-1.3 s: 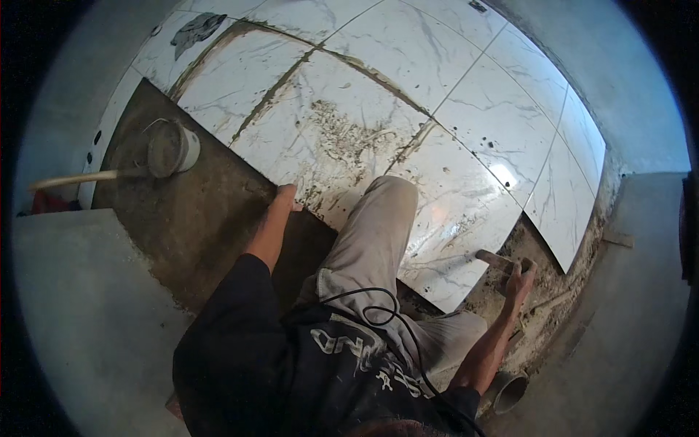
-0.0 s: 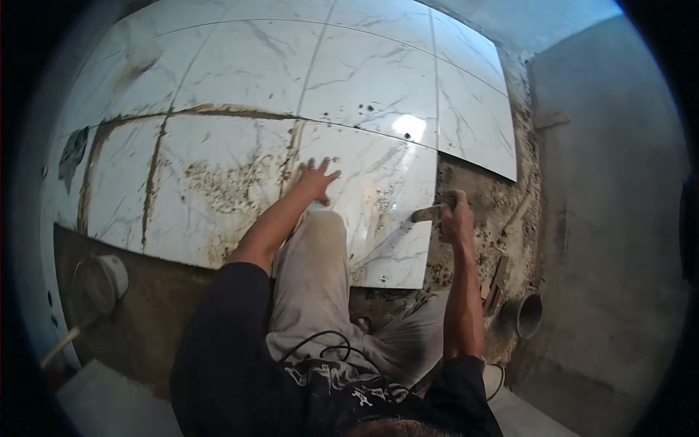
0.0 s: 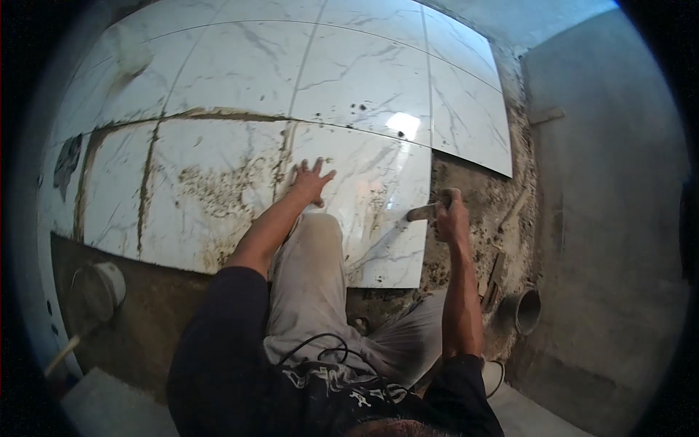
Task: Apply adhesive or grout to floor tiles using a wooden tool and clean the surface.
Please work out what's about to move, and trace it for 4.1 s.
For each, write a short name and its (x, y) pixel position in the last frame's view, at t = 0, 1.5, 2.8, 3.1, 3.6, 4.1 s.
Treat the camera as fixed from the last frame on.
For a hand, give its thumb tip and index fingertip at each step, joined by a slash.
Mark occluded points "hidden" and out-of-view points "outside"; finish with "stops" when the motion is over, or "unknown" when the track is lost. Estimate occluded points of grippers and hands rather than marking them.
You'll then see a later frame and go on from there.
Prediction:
hammer with wooden handle: (431, 211) (437, 149) (454, 147) (447, 145) (448, 144) (434, 146)
right hand: (438, 202)/(443, 194) (452, 137)/(456, 131) (461, 140)/(468, 132) (457, 141)/(465, 134) (456, 139)/(461, 132) (444, 134)/(446, 125)

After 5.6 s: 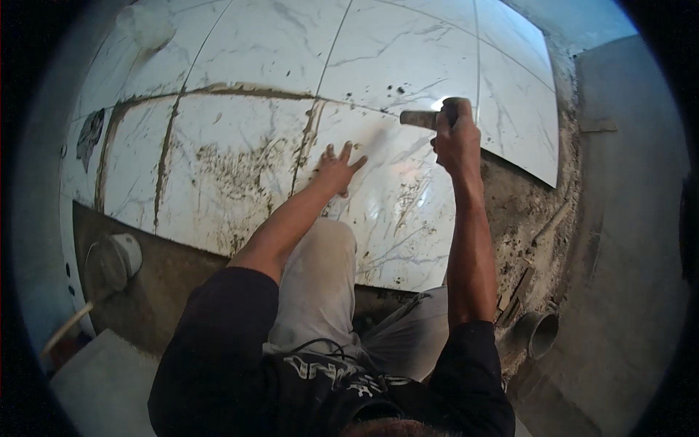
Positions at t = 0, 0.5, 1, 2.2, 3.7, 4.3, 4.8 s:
hammer with wooden handle: (430, 120) (389, 115) (376, 115) (357, 105) (474, 267) (423, 284) (402, 283)
right hand: (442, 119)/(445, 107) (400, 100)/(401, 89) (381, 101)/(381, 90) (365, 96)/(367, 86) (481, 273)/(487, 265) (430, 294)/(435, 285) (404, 290)/(418, 273)

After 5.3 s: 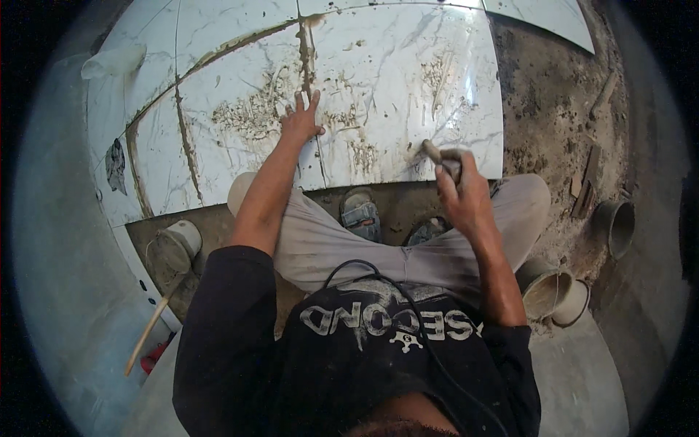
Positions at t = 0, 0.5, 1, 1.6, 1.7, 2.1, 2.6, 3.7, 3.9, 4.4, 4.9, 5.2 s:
hammer with wooden handle: (442, 160) (393, 167) (374, 175) (468, 170) (484, 168) (494, 170) (509, 168) (473, 124) (469, 139) (456, 169) (497, 164) (505, 136)
left hand: (321, 130)/(317, 88) (324, 128)/(320, 87) (325, 128)/(320, 87) (321, 127)/(316, 87) (324, 125)/(316, 87) (381, 129)/(378, 85) stops
right hand: (439, 172)/(447, 158) (391, 181)/(397, 159) (373, 192)/(379, 172) (474, 176)/(481, 164) (488, 178)/(495, 167) (506, 172)/(511, 164) (523, 170)/(526, 164) (478, 120)/(485, 115) (477, 137)/(484, 131) (465, 175)/(474, 162) (499, 164)/(506, 156) (509, 130)/(516, 122)

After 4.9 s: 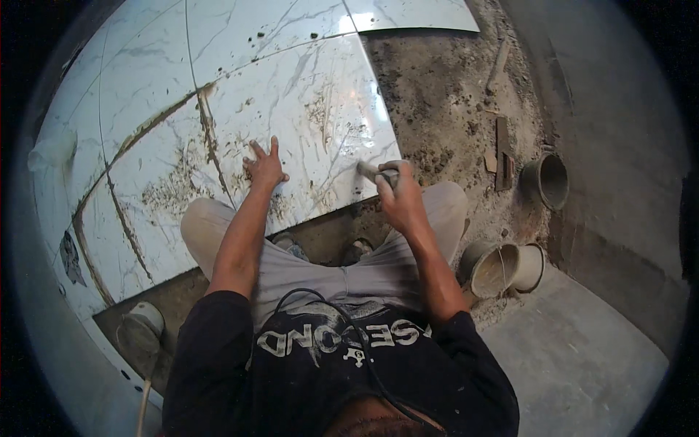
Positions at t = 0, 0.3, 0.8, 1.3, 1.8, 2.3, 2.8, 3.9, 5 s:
hammer with wooden handle: (379, 175) (380, 147) (348, 96) (290, 72) (249, 74) (262, 62) (312, 50) (390, 177) (320, 183)
right hand: (380, 174)/(387, 164) (381, 140)/(388, 131) (345, 80)/(355, 74) (283, 59)/(291, 52) (236, 66)/(245, 56) (249, 57)/(256, 47) (308, 33)/(318, 28) (400, 167)/(408, 160) (321, 187)/(325, 174)

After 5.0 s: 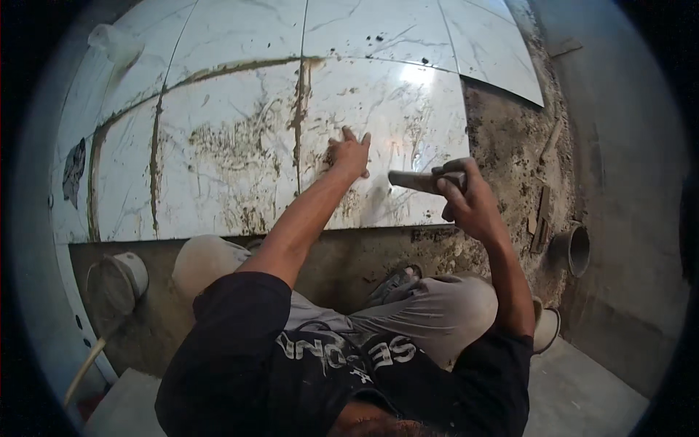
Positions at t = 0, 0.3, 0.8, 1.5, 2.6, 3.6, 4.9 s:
hammer with wooden handle: (430, 181) (416, 164) (414, 109) (403, 87) (414, 74) (382, 87) (370, 76)
left hand: (364, 176)/(366, 135) (353, 171)/(354, 132) (359, 172)/(360, 133) (385, 165)/(386, 146) (303, 128)/(278, 105) stops
right hand: (433, 185)/(436, 175) (429, 151)/(432, 142) (419, 93)/(425, 90) (419, 62)/(429, 66) (422, 56)/(429, 57) (390, 67)/(400, 66) (378, 55)/(389, 54)

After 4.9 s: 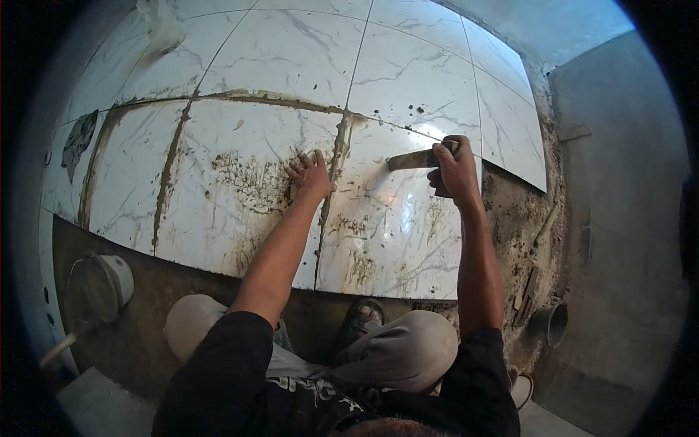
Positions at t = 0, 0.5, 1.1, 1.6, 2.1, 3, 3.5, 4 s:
hammer with wooden handle: (426, 158) (414, 143) (404, 128) (407, 121) (395, 121) (396, 113) stops
right hand: (441, 142)/(447, 141) (423, 126)/(431, 125) (415, 113)/(423, 112) (418, 101)/(424, 102) (405, 94)/(413, 96) stops

